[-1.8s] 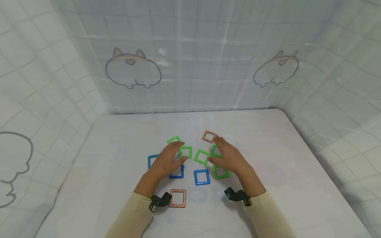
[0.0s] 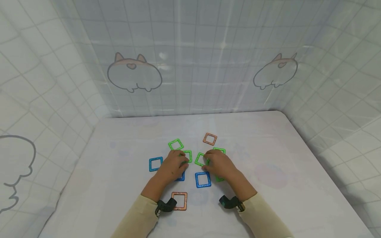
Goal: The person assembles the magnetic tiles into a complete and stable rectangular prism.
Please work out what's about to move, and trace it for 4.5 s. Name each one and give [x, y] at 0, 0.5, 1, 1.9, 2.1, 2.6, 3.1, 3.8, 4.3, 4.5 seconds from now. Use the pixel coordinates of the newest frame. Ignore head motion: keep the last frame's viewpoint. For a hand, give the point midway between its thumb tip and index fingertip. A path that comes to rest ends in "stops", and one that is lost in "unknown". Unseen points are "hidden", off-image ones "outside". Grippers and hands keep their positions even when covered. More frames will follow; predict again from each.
green square magnetic tile: [186, 156] [187, 157] [187, 159] [189, 160] stops
left hand: [183, 164] [184, 166] [184, 167] [185, 161] [185, 161] [186, 161] [180, 172] [178, 172] [176, 172] [175, 172]
right hand: [197, 164] [198, 162] [198, 163] [196, 162] [196, 163] [195, 163] [194, 163] [189, 164] stops

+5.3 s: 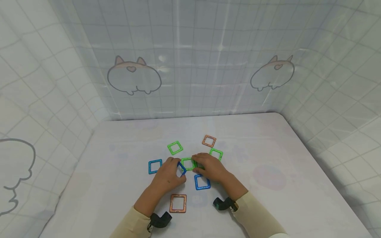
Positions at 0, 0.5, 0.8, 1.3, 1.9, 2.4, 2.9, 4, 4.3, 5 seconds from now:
blue square magnetic tile: [181, 169] [180, 165] [180, 163] [180, 162] [180, 162] [181, 162] [181, 161] [181, 161] [181, 161] hidden
blue square magnetic tile: [202, 182] [202, 182] [202, 182] [202, 182] [202, 182] [202, 182] [202, 182] [203, 179] [203, 178] [202, 174]
left hand: [177, 169] [178, 164] stops

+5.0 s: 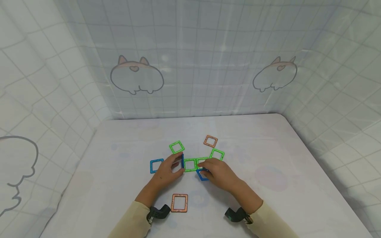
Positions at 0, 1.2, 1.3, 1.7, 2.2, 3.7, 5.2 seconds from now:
blue square magnetic tile: [204, 175] [199, 172] [199, 172] [198, 172] [198, 169] [192, 167] [191, 167]
right hand: [195, 173] [196, 171] [196, 171] [195, 171] [196, 168] [189, 166] [189, 167]

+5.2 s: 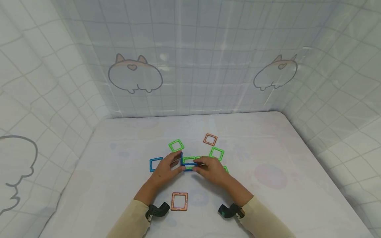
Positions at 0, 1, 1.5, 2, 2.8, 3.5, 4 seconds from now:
right hand: [188, 167] [218, 167] [220, 169] [220, 170] [221, 167] [217, 169] [216, 168]

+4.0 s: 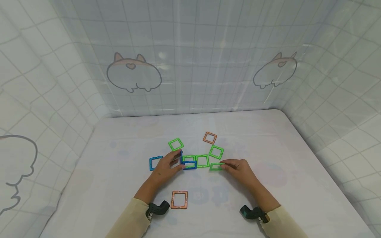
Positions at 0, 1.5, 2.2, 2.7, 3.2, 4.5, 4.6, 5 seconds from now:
green square magnetic tile: [202, 161] [202, 161] [202, 161] [202, 161] [202, 161] [204, 172] stops
green square magnetic tile: [217, 167] [206, 164] [204, 164] [204, 165] [204, 165] [201, 178] stops
right hand: [215, 167] [204, 165] [202, 164] [205, 160] [214, 154] [217, 151] [218, 151] [214, 151]

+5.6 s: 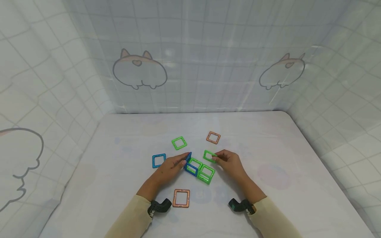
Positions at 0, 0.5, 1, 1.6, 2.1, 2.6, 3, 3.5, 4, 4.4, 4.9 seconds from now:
green square magnetic tile: [210, 157] [206, 159] [202, 158] [198, 158] stops
right hand: [208, 158] [204, 162] [199, 161] [195, 160] [195, 160] [201, 152] [211, 145] [215, 139] stops

